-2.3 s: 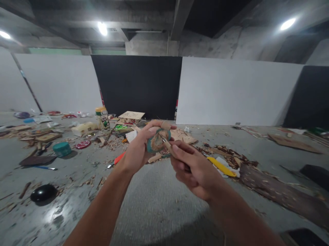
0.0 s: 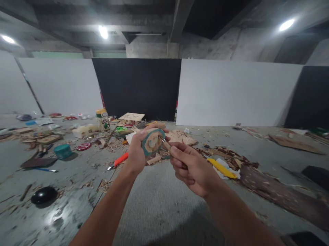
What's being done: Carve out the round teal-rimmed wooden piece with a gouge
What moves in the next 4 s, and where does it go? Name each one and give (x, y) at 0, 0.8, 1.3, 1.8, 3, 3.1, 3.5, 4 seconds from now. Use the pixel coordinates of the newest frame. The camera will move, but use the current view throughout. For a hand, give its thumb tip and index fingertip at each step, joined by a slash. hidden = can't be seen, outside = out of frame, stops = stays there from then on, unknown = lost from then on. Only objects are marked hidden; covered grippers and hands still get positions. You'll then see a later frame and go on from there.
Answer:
wooden-handled gouge: (168, 146) (172, 150) (173, 148) (173, 149) (171, 149) (171, 150) (170, 154) (168, 153)
left hand: (147, 130)/(163, 127) (150, 131)/(163, 130) (151, 130)/(165, 129) (156, 132)/(169, 130) (148, 130)/(168, 127) (148, 130)/(169, 128) (154, 138)/(171, 133) (153, 133)/(167, 130)
right hand: (169, 145)/(166, 148) (169, 153)/(165, 146) (172, 150)/(168, 144) (175, 153)/(167, 148) (174, 147)/(167, 151) (175, 150)/(168, 153) (175, 156)/(165, 156) (169, 155)/(162, 155)

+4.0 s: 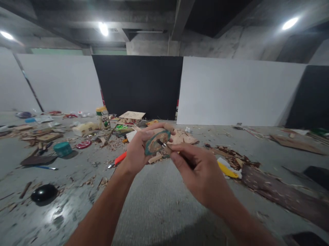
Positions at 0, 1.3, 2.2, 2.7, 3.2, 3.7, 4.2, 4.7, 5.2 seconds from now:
round teal-rimmed wooden piece: (157, 142) (157, 142) (153, 139) (155, 141) (155, 144) (154, 141) (149, 137) (154, 144) (150, 140)
wooden-handled gouge: (171, 152) (169, 153) (178, 145) (172, 158) (169, 159) (166, 155) (169, 154) (165, 159) (161, 159)
left hand: (156, 131)/(170, 128) (162, 128)/(169, 131) (152, 126)/(162, 126) (149, 127)/(171, 126) (157, 134)/(172, 133) (152, 130)/(164, 128) (142, 125)/(158, 122) (153, 131)/(167, 130) (146, 128)/(162, 126)
right hand: (172, 153)/(165, 154) (180, 162)/(164, 156) (183, 150)/(173, 142) (178, 163)/(164, 158) (176, 163)/(163, 159) (169, 160)/(160, 155) (173, 159)/(163, 152) (171, 164)/(158, 158) (161, 160)/(156, 158)

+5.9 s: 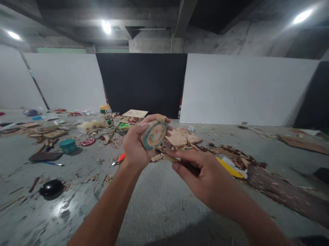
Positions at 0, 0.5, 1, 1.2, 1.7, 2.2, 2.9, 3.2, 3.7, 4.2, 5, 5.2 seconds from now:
round teal-rimmed wooden piece: (155, 135) (155, 134) (157, 134) (156, 133) (156, 134) (158, 134) (155, 128) (160, 125) (161, 126) (160, 131) stops
wooden-handled gouge: (170, 158) (183, 146) (178, 146) (177, 145) (176, 149) (180, 149) (173, 148) (175, 148) (177, 146) (172, 149) stops
left hand: (147, 122)/(164, 120) (144, 118)/(160, 117) (145, 114)/(164, 110) (145, 114)/(163, 109) (144, 117)/(163, 114) (148, 116)/(162, 116) (148, 115)/(151, 96) (150, 111)/(155, 96) (163, 128)/(168, 115) (172, 137)/(177, 119) (167, 136)/(176, 124) (166, 136)/(174, 123)
right hand: (174, 165)/(160, 156) (187, 155)/(174, 138) (181, 156)/(168, 145) (183, 155)/(169, 146) (183, 155)/(167, 144) (184, 157)/(170, 141) (170, 153)/(164, 146) (174, 143)/(178, 172) (179, 143)/(184, 175) (173, 150)/(178, 180) (169, 146)/(176, 172) (173, 149)/(177, 170)

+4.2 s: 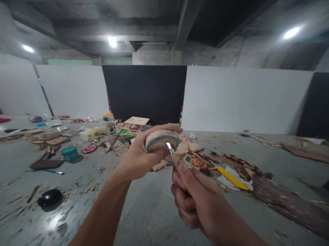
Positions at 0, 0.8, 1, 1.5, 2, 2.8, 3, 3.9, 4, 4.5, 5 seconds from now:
wooden-handled gouge: (175, 159) (173, 156) (175, 157) (175, 155) (178, 154) (177, 161) (177, 161) (179, 153) (180, 155) (178, 159) (174, 157)
left hand: (175, 147)/(179, 129) (170, 145)/(178, 133) (168, 145)/(176, 133) (168, 147)/(178, 133) (173, 148)/(180, 136) (172, 143)/(180, 135) (171, 144)/(179, 135) (171, 149)/(181, 139) (173, 149)/(179, 141) (170, 148)/(181, 138) (164, 149)/(179, 140)
right hand: (176, 160)/(181, 192) (172, 155)/(179, 182) (175, 158)/(179, 180) (173, 154)/(182, 180) (177, 155)/(183, 180) (177, 159)/(184, 186) (176, 159)/(183, 185) (182, 153)/(191, 174) (182, 152)/(189, 176) (176, 159)/(188, 185) (173, 156)/(181, 178)

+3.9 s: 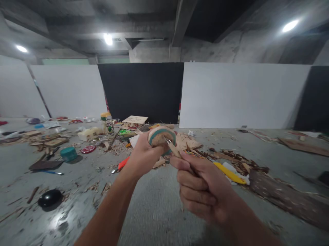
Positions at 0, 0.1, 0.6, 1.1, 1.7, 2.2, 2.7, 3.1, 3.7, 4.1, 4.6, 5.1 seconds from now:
round teal-rimmed wooden piece: (162, 137) (162, 140) (161, 139) (162, 140) (164, 141) (163, 143) (164, 140) (163, 141) (164, 141) (171, 139) stops
wooden-handled gouge: (175, 150) (176, 152) (173, 156) (169, 154) (173, 154) (181, 149) (175, 154) (173, 155) (171, 152) (177, 151) stops
left hand: (167, 146)/(176, 137) (169, 147)/(175, 139) (166, 145)/(177, 136) (160, 147)/(175, 138) (161, 151)/(175, 143) (171, 147)/(168, 141) (164, 147)/(172, 143) (161, 148)/(170, 145) (162, 149)/(170, 145) (176, 148)/(176, 146) (173, 149)/(177, 143) (168, 146)/(174, 143)
right hand: (177, 150)/(186, 170) (177, 150)/(184, 173) (172, 156)/(184, 181) (169, 153)/(177, 175) (171, 155)/(180, 177) (179, 149)/(187, 171) (174, 154)/(183, 176) (171, 153)/(178, 174) (165, 153)/(174, 173) (181, 150)/(186, 175) (176, 152)/(184, 174) (177, 148)/(182, 172)

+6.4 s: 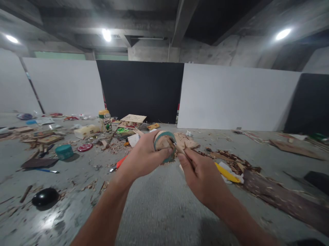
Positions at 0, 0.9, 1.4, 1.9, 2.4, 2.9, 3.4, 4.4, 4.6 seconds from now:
round teal-rimmed wooden piece: (164, 145) (160, 149) (161, 150) (166, 148) (174, 159) (174, 155) (173, 157) (174, 166) (174, 167)
wooden-handled gouge: (179, 150) (172, 155) (172, 156) (188, 156) (191, 164) (191, 167) (191, 166) (190, 169) (192, 169)
left hand: (170, 149)/(172, 143) (162, 154)/(161, 155) (162, 156)/(163, 155) (172, 156)/(167, 155) (183, 161)/(179, 162) (183, 159)/(179, 157) (181, 159)/(177, 157) (179, 170)/(173, 174) (181, 171)/(173, 175)
right hand: (180, 155)/(186, 169) (170, 157)/(178, 175) (172, 155)/(180, 174) (193, 161)/(188, 159) (196, 169)/(191, 179) (191, 169)/(190, 184) (190, 168)/(193, 186) (189, 174)/(202, 190) (190, 174)/(202, 191)

